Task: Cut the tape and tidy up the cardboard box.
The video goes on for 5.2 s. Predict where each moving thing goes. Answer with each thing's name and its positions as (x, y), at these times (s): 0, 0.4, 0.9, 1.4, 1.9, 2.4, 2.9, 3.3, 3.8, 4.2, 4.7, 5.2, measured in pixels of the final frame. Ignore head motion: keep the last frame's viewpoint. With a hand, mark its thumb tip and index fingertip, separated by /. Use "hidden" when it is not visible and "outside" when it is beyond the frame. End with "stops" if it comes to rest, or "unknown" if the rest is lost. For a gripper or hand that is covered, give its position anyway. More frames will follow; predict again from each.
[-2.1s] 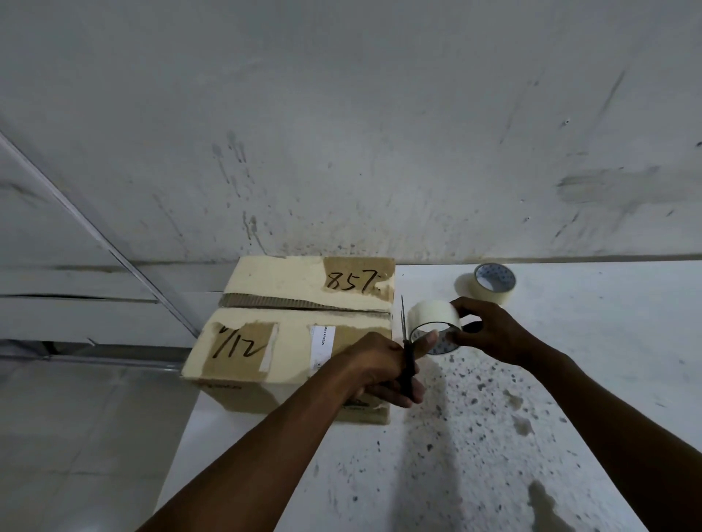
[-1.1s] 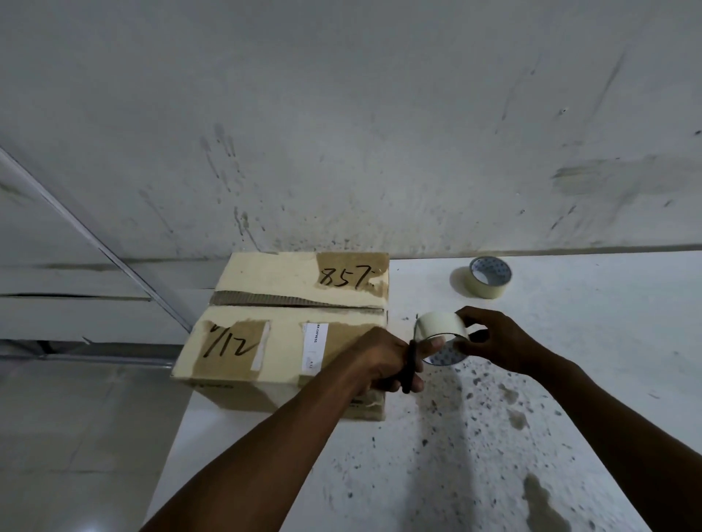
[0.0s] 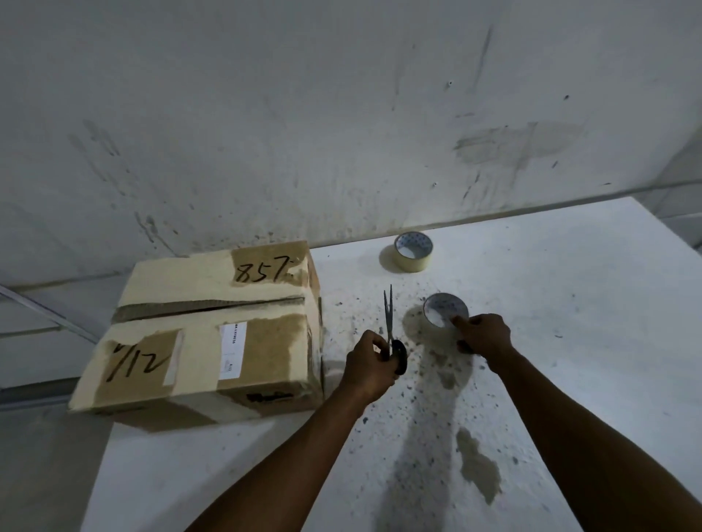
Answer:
black-handled scissors: (391, 336) (400, 334) (397, 332) (386, 330) (402, 339) (404, 324) (407, 337) stops
left hand: (407, 348)/(389, 352) (406, 341)/(402, 342) (408, 338)/(412, 332) (399, 341)/(402, 334) (386, 340)/(388, 330) (407, 326)/(409, 319) (280, 285)/(290, 268) (291, 285)/(293, 268) (297, 290)/(297, 265) (287, 286)/(287, 254) (151, 297)/(124, 287) (139, 299)/(143, 291)
right hand: (450, 313)/(459, 337) (408, 344)/(406, 344) (412, 356)/(411, 349) (401, 356)/(401, 353) (410, 354)/(412, 355) (404, 339)/(402, 338) (307, 287)/(308, 301) (311, 292)/(309, 295) (311, 292)/(306, 302) (320, 298)/(332, 299) (285, 292)/(294, 278) (280, 285)/(308, 262)

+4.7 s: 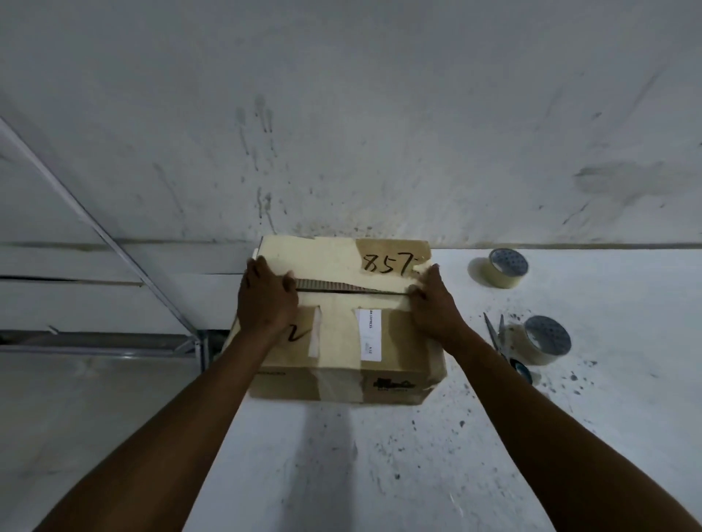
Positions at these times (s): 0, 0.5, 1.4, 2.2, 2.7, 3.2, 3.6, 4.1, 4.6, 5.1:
cardboard box with handwritten numbers: (340, 315) (339, 316) (329, 309) (238, 212) (37, 230) outside outside outside outside outside
left hand: (287, 272)/(257, 258) (275, 271)/(270, 264) (246, 284)/(252, 258) (121, 144)/(115, 112) outside outside outside outside outside outside
right hand: (412, 288)/(418, 276) (412, 280)/(433, 263) (417, 285)/(412, 264) (349, 131)/(367, 124) (165, 146)/(198, 97) outside outside outside outside outside

